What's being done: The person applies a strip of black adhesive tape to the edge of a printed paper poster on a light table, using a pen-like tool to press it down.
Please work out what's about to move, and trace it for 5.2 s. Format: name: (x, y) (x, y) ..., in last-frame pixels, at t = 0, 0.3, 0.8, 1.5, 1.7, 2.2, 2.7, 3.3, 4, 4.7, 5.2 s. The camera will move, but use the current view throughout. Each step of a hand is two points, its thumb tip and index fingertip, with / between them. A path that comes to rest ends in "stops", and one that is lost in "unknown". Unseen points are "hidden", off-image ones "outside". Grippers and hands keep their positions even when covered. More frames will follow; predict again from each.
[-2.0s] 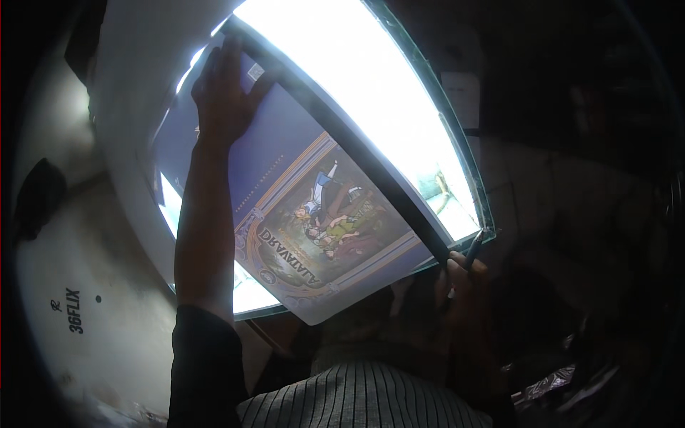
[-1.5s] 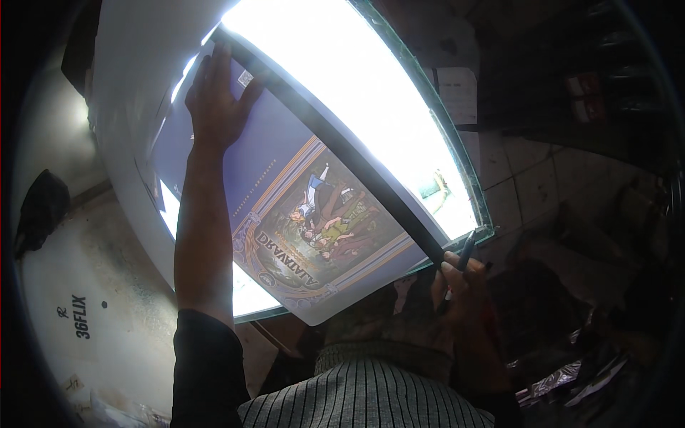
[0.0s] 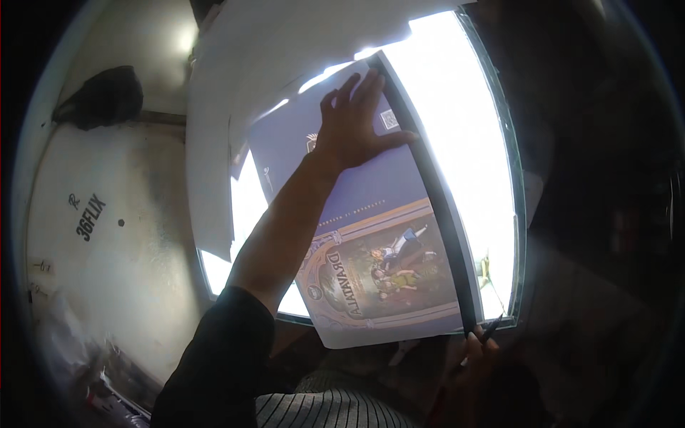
blue illustrated poster: (353, 210) (353, 210) (353, 210) (353, 210) (353, 210) (353, 210) (353, 210) (353, 210) (353, 211) (426, 208) (431, 190)
long black strip: (440, 198) (439, 195) (437, 198) (431, 211) (449, 198) (439, 179) (440, 188) (440, 199) (430, 208) (471, 217) (454, 220)
marker pen: (482, 340) (485, 339) (486, 335) (480, 336) (558, 288) (414, 53) (418, 64) (496, 282) (503, 356) (547, 344) (555, 356)
left hand: (404, 135)/(374, 74) (407, 137)/(372, 72) (401, 129)/(378, 63) (390, 141)/(365, 64) (427, 160)/(392, 71) (427, 161)/(382, 73) unknown
right hand: (467, 338)/(470, 331) (466, 343)/(472, 335) (464, 345)/(473, 330) (460, 350)/(467, 338) (537, 316)/(554, 296) (394, 47)/(397, 46) (401, 61)/(402, 56) (484, 274)/(488, 265) (478, 353)/(498, 345) (535, 339)/(545, 336) (541, 344)/(550, 341)

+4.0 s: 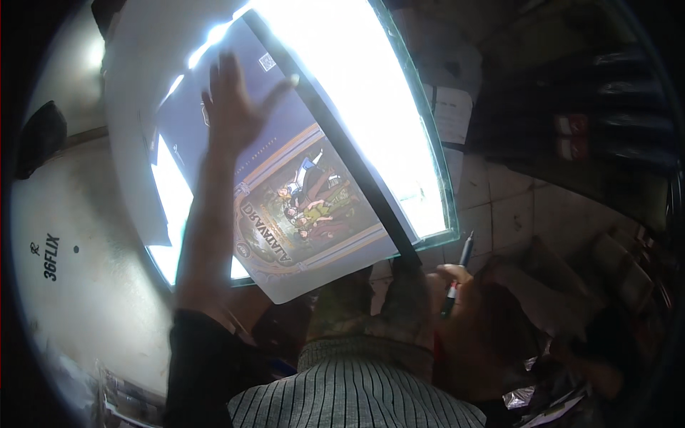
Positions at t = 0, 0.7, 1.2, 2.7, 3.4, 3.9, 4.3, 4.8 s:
blue illustrated poster: (259, 158) (339, 141) (332, 119) (326, 131) stops
long black strip: (337, 137) (395, 142) (365, 143) (344, 159) (349, 164) (353, 173) stops
marker pen: (457, 276) (511, 260) (521, 271) (491, 268) stops
left hand: (292, 88)/(231, 49) (353, 186)/(360, 152) (292, 117)/(257, 88) (299, 126)/(245, 84) (303, 137)/(247, 83) unknown
right hand: (427, 277)/(447, 265) (495, 256)/(505, 252) (502, 260)/(512, 255) (472, 273)/(470, 262) stops

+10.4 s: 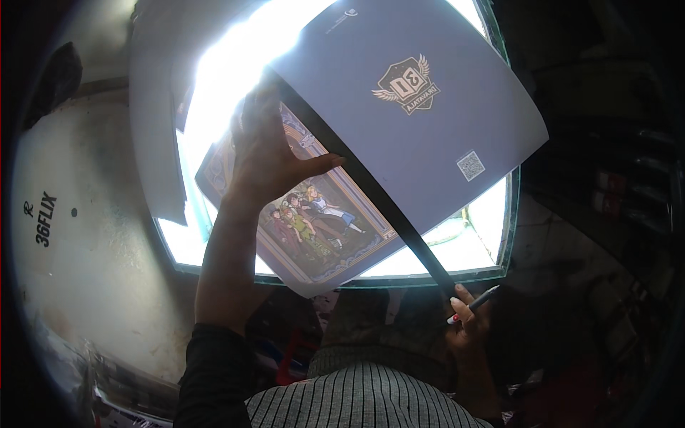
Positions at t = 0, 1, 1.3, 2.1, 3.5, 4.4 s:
long black strip: (369, 185) (360, 165) (361, 167) (371, 179) (361, 171) (361, 170)
marker pen: (473, 305) (314, 40) (311, 44) (489, 297) (461, 289) (460, 288)
left hand: (340, 160)/(283, 70) (349, 156)/(279, 74) (350, 158)/(279, 76) (342, 154)/(271, 73) (332, 143)/(271, 87) (334, 145)/(273, 86)
right hand: (452, 306)/(454, 299) (283, 58)/(284, 51) (283, 58)/(289, 55) (468, 295)/(476, 286) (448, 295)/(451, 273) (448, 293)/(451, 272)

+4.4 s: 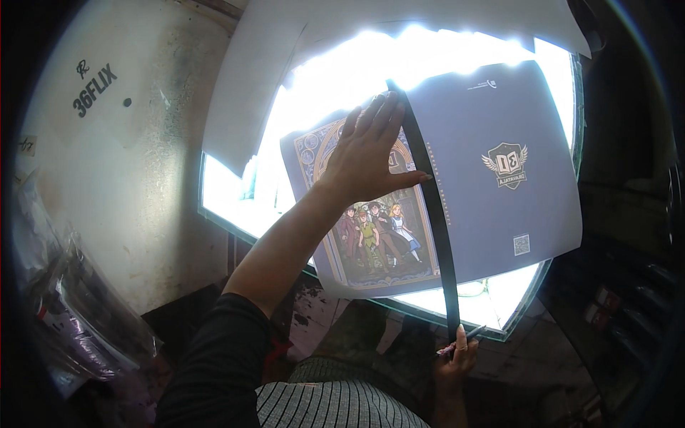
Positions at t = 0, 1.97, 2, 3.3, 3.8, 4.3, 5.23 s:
long black strip: (435, 209) (430, 225) (430, 225) (434, 210) (433, 224) (440, 220) (434, 222)
marker pen: (461, 340) (448, 347) (448, 347) (453, 344) (476, 359) (481, 141) (471, 195)
left hand: (426, 178)/(397, 101) (417, 188)/(402, 97) (417, 188)/(403, 97) (422, 193)/(396, 99) (422, 192)/(399, 91) (429, 196)/(403, 98) (427, 200)/(400, 102)
right hand: (449, 341)/(460, 324) (438, 346)/(442, 336) (438, 346)/(442, 335) (447, 343)/(444, 334) (459, 354)/(463, 346) (456, 125)/(463, 119) (449, 187)/(453, 180)

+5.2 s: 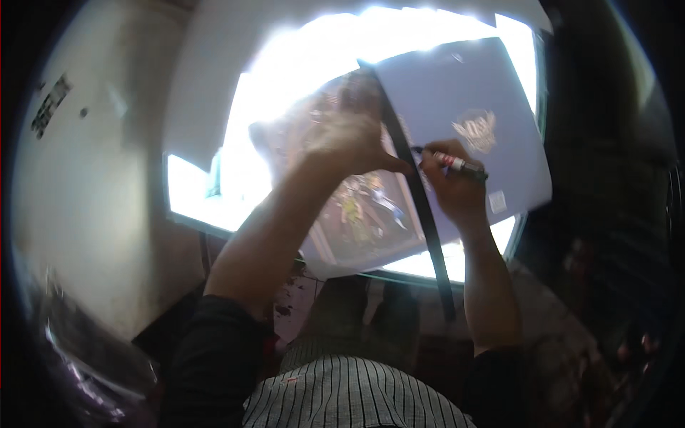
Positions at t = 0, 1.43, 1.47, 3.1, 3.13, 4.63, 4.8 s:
blue illustrated poster: (409, 158) outside outside hidden hidden hidden hidden
long black strip: (416, 190) (470, 196) (462, 193) (465, 176) (465, 178) (470, 160) (459, 157)
marker pen: (451, 163) (454, 343) (452, 341) (472, 308) (472, 309) (467, 292) (466, 291)
left hand: (407, 170)/(373, 78) outside outside (443, 185)/(451, 150) (440, 181)/(446, 148) (458, 85)/(448, 42) unknown
right hand: (430, 156)/(432, 150) (451, 326)/(458, 329) (451, 325)/(457, 328) (444, 300)/(462, 298) (444, 298)/(463, 298) (455, 283)/(464, 275) (454, 282)/(464, 275)

